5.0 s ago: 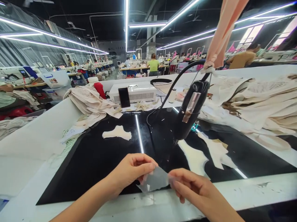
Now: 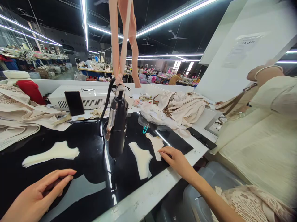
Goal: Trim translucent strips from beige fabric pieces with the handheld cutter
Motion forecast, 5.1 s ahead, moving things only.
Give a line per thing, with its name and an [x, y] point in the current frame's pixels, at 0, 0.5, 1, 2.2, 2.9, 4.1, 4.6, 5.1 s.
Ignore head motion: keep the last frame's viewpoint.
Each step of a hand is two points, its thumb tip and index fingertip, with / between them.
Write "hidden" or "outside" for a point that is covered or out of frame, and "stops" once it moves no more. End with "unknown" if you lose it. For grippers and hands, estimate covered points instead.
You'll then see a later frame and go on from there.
translucent fabric piece: [156, 145] [156, 145] [156, 145] [156, 146] [160, 146] [182, 151] [163, 170] [141, 185]
right hand: [159, 152]/[158, 154] [158, 151]/[158, 153] [160, 145]/[158, 147] [159, 140]/[154, 141] [160, 144]/[156, 144] [183, 146]/[180, 145] [163, 162]/[158, 158] [144, 176]/[136, 177]

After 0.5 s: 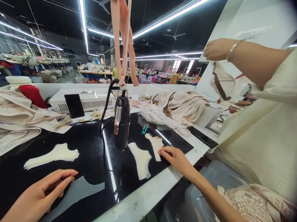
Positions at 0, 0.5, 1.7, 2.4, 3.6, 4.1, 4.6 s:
translucent fabric piece: [156, 144] [156, 144] [155, 146] [159, 146] [179, 150] [159, 169] [138, 185]
right hand: [158, 151]/[158, 153] [160, 145]/[158, 147] [158, 140]/[154, 141] [159, 144]/[155, 144] [182, 146]/[179, 144] [161, 162]/[157, 158] [142, 176]/[135, 178]

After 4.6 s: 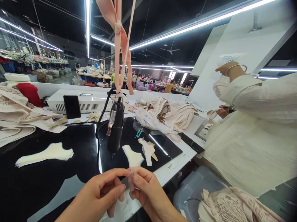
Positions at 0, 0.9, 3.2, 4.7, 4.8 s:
translucent fabric piece: [129, 181] [107, 182] [87, 220] [80, 183] [80, 184]
left hand: [128, 186]/[130, 177] [94, 175]/[89, 186] [82, 213]/outside [75, 179]/[74, 180] [74, 181]/[70, 183]
right hand: [133, 174]/[127, 177] [124, 172]/[126, 179] [95, 197]/[91, 197] [90, 183]/[86, 186] [90, 184]/[83, 185]

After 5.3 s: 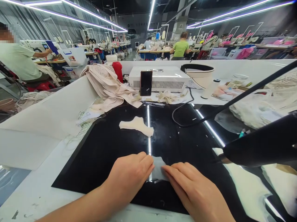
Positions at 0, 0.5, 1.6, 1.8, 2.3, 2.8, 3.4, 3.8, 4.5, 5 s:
black handheld cutter: [271, 141] [271, 141] [271, 141] [271, 141] [271, 141] [261, 135] [249, 129] [247, 126] [244, 128] [234, 125]
translucent fabric piece: [158, 168] [158, 168] [161, 163] [161, 163] [172, 181] stops
left hand: [150, 163]/[147, 171] [151, 163]/[147, 173] [165, 178]/[164, 172] [164, 178]/[164, 171] [168, 184]/[164, 176] [173, 197]/[168, 181] [173, 197]/[167, 183] stops
right hand: [173, 173]/[163, 170] [171, 171]/[163, 168] [172, 172]/[163, 171] [171, 172]/[163, 170] [189, 185]/[178, 172] unknown

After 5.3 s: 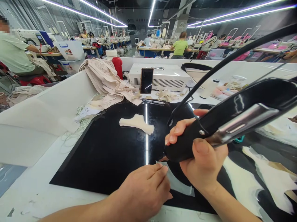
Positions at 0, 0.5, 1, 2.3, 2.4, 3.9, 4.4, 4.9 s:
black handheld cutter: [227, 122] [275, 131] outside outside outside [272, 147] [259, 151] [227, 135]
left hand: [172, 192]/[166, 181] [172, 193]/[168, 177] [172, 192]/[168, 175] [179, 198]/[184, 188] [179, 198]/[184, 188] [173, 191]/[183, 181] [138, 175]/[143, 160] [144, 175]/[146, 169]
right hand: [193, 137]/[197, 114] [239, 151]/[236, 121] outside/[294, 139] [295, 190]/[275, 143] [296, 193]/[276, 142] [232, 170]/[267, 161] [210, 165]/[236, 145] [185, 155]/[199, 131]

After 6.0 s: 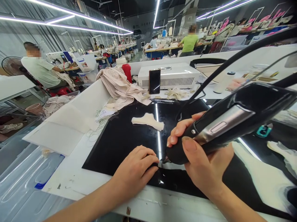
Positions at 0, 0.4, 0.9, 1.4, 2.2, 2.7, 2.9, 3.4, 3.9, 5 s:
black handheld cutter: [223, 123] [224, 122] [225, 121] [223, 124] [219, 128] [269, 119] [272, 119] [257, 120] [243, 119] [244, 136]
left hand: [156, 166]/[160, 164] [157, 171]/[162, 165] [157, 174]/[161, 165] [160, 175]/[164, 166] [154, 168]/[160, 164] [161, 176]/[163, 174] [167, 179]/[172, 164] [168, 183]/[178, 157] [170, 187]/[179, 157] [170, 190]/[178, 159]
right hand: [182, 134]/[196, 120] [183, 135]/[197, 121] [183, 134]/[198, 119] [180, 132]/[194, 120] [177, 136]/[191, 123] [211, 128]/[226, 114] [213, 129]/[228, 115] [205, 133]/[218, 117] [197, 128]/[211, 114] [193, 149]/[202, 130]

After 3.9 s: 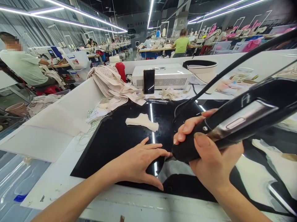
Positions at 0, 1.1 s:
black handheld cutter: [237, 120] [240, 139]
right hand: [192, 129]/[205, 115] [189, 152]/[197, 131]

